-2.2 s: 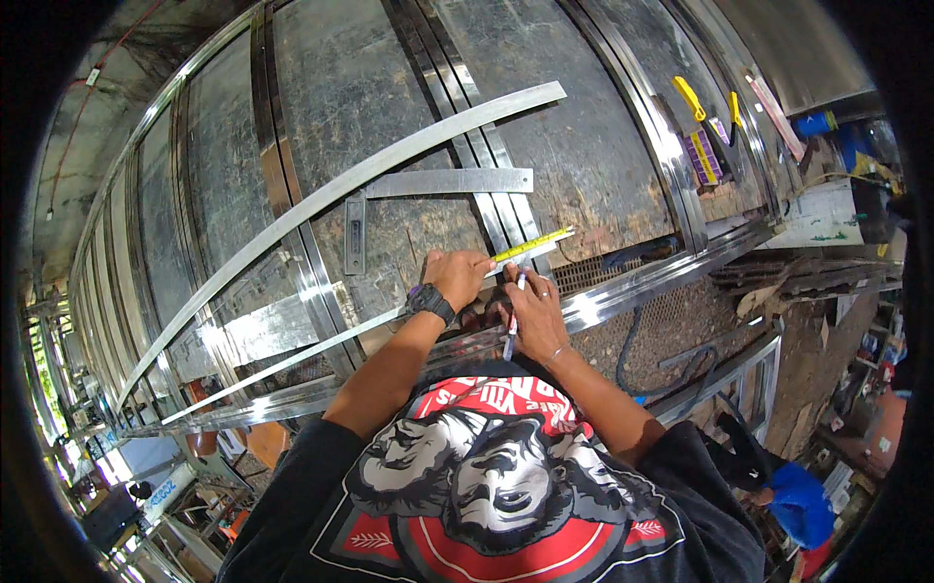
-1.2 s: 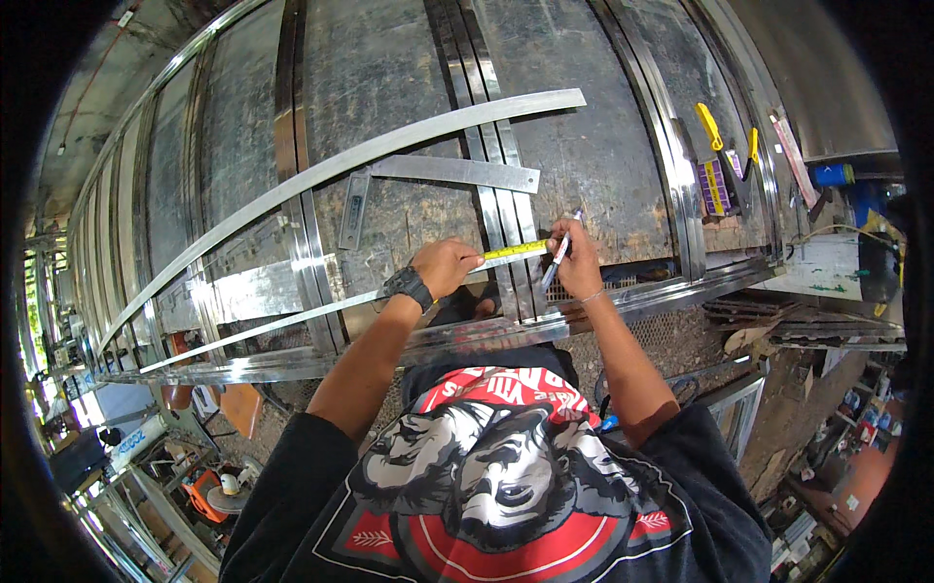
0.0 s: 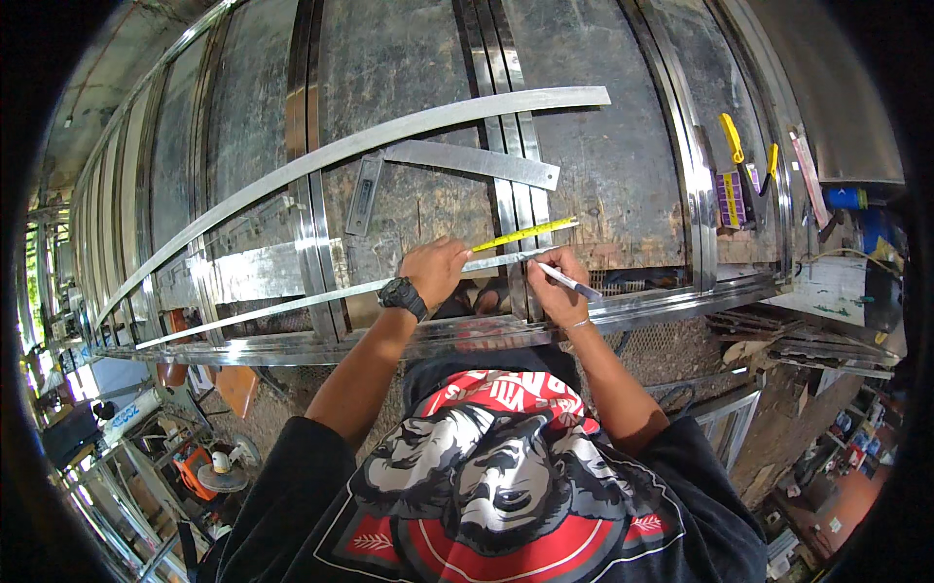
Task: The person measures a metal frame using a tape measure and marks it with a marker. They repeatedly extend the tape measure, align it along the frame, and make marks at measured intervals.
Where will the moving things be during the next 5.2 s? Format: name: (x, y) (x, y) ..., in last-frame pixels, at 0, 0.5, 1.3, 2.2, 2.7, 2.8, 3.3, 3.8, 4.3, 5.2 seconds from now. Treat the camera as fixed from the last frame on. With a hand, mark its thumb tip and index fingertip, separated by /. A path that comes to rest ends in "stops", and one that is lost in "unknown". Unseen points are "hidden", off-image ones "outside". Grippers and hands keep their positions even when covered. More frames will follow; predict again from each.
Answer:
yellow tape measure: (514, 236) (513, 238) (513, 235) (516, 240) (514, 245) (515, 245) (515, 250) (514, 248) (515, 253) (513, 256)
white marker pen: (569, 283) (562, 288) (558, 286) (596, 264) (592, 260) (594, 256) (603, 254) stops
right hand: (529, 261)/(540, 262) (527, 265)/(537, 267) (525, 266)/(536, 267) (582, 236)/(594, 221) (566, 241)/(574, 226) (568, 240)/(577, 224) (575, 244)/(582, 225) stops

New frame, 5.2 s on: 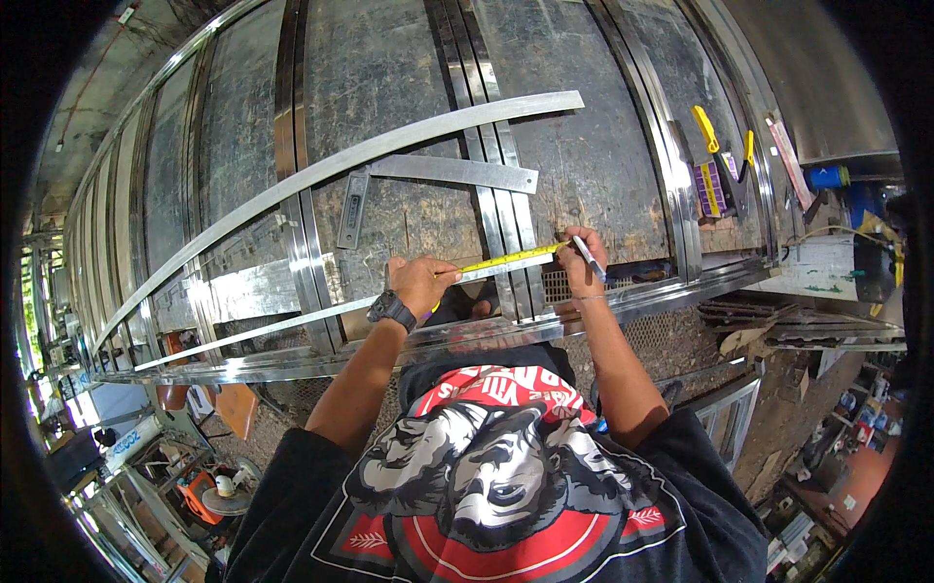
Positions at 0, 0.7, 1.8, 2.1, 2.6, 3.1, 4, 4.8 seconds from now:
yellow tape measure: (501, 261) (506, 259) (509, 257) (509, 258) (510, 257) (509, 257) (508, 258) (477, 264)
white marker pen: (588, 257) (617, 270) (534, 311) (534, 311) (526, 307) (518, 305) (511, 303) (503, 295)
right hand: (562, 250)/(567, 232) (597, 241)/(600, 236) (508, 283)/(517, 278) (511, 283)/(520, 278) (503, 280)/(512, 276) (489, 284)/(497, 280) (486, 283)/(492, 282) (494, 266)/(488, 251)

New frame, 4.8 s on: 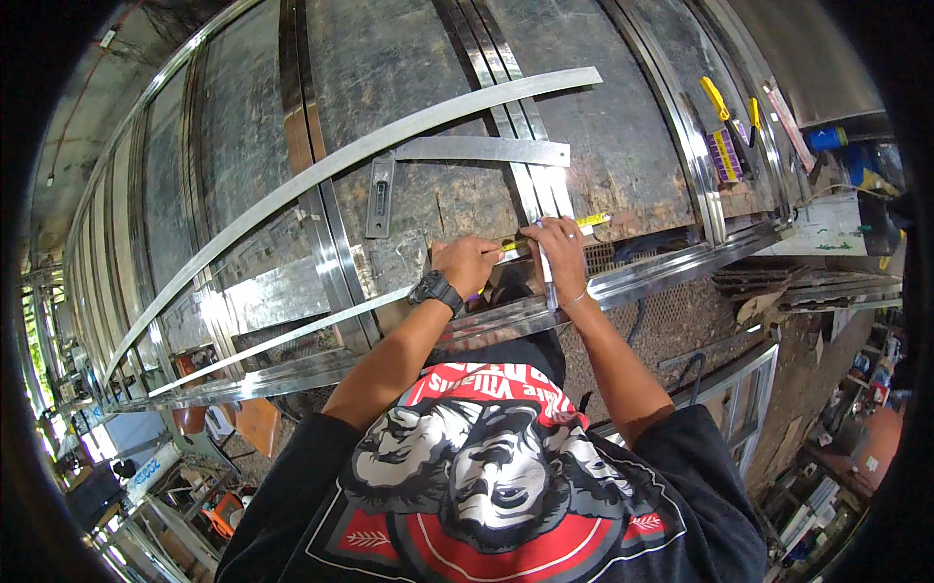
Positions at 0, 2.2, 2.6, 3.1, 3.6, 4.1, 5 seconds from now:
yellow tape measure: (514, 243) (472, 274) (474, 268) (488, 267) stops
narrow flat metal strip: (321, 324) (302, 342) (301, 337) (314, 332) stops
left hand: (503, 256)/(496, 253) (378, 312)/(377, 307) (379, 305)/(376, 300) (405, 300)/(404, 295) stops
right hand: (533, 244)/(527, 228) (538, 258)/(534, 238) (536, 255)/(533, 233) (543, 254)/(537, 235) stops

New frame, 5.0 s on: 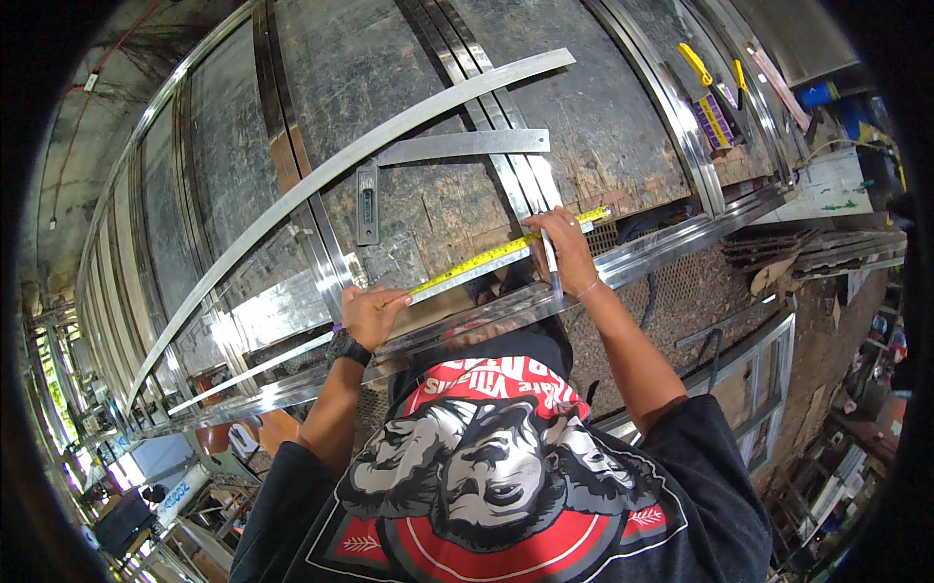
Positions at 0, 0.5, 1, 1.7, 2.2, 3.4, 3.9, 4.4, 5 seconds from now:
white marker pen: (550, 258) (553, 259) (568, 259) (558, 271) (559, 271) (562, 268) (548, 276) (544, 278) (553, 274)
right hand: (540, 244)/(530, 223) (540, 236)/(534, 218) (526, 255)/(537, 255) (521, 263)/(533, 264) (521, 264)/(533, 264) (522, 262)/(535, 263) (509, 268)/(521, 267) stops

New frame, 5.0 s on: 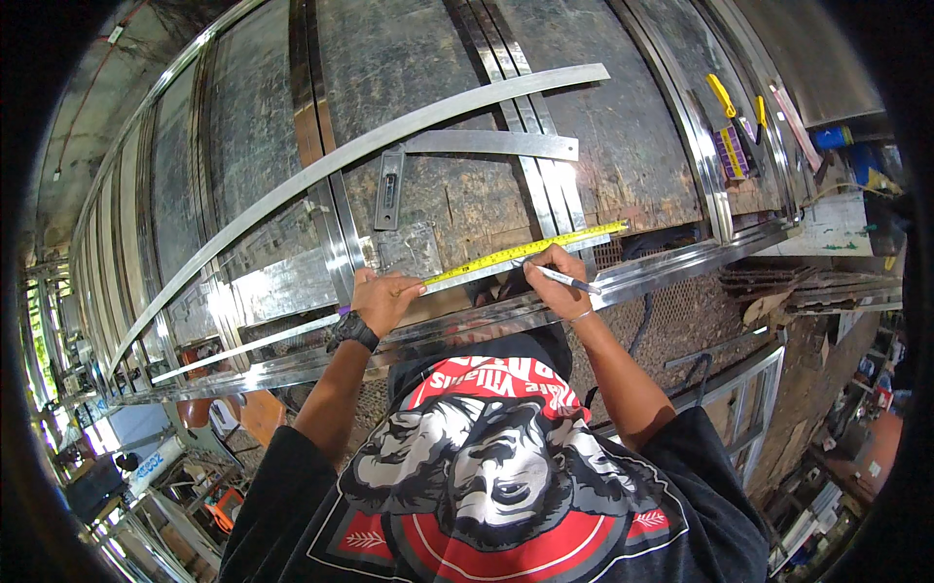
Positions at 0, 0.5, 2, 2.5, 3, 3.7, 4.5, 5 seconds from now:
white marker pen: (566, 280) (568, 304) (572, 304) (566, 298) (567, 299) (567, 298) (546, 292) (546, 291)
right hand: (525, 267)/(536, 269) (532, 286)/(543, 286) (537, 277)/(547, 281) (533, 275)/(544, 279) (532, 276)/(541, 280) (531, 276)/(541, 276) (513, 274)/(524, 271) (511, 273)/(523, 272)

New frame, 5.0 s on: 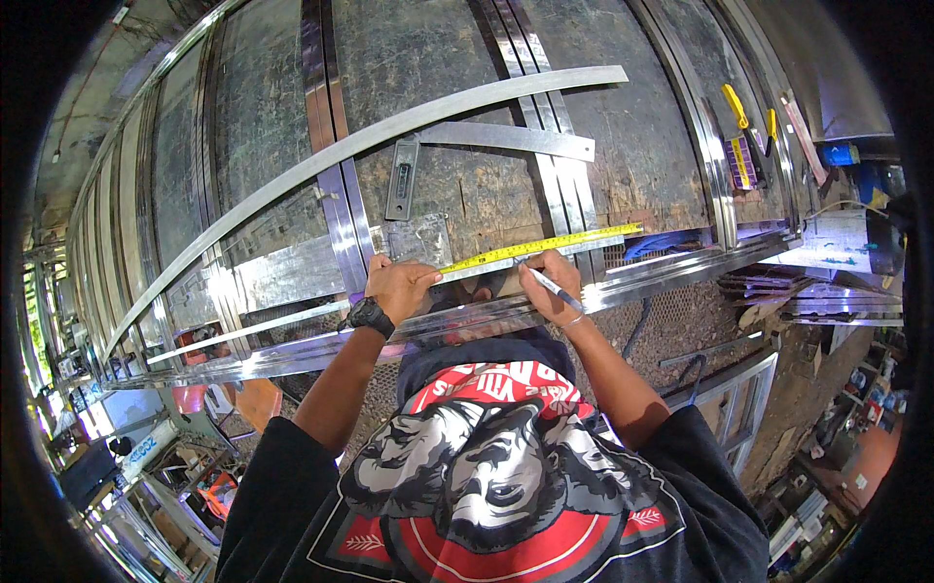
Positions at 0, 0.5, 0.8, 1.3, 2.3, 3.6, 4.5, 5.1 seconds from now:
white marker pen: (555, 289) (561, 291) (557, 293) (561, 295) (549, 275) (559, 285) (515, 297) (514, 297)
right hand: (521, 269)/(533, 268) (528, 270)/(538, 269) (525, 272)/(536, 270) (533, 267)/(541, 260) (537, 255)/(531, 241) (524, 259)/(528, 249) (482, 280)/(492, 278) (481, 281)/(491, 279)

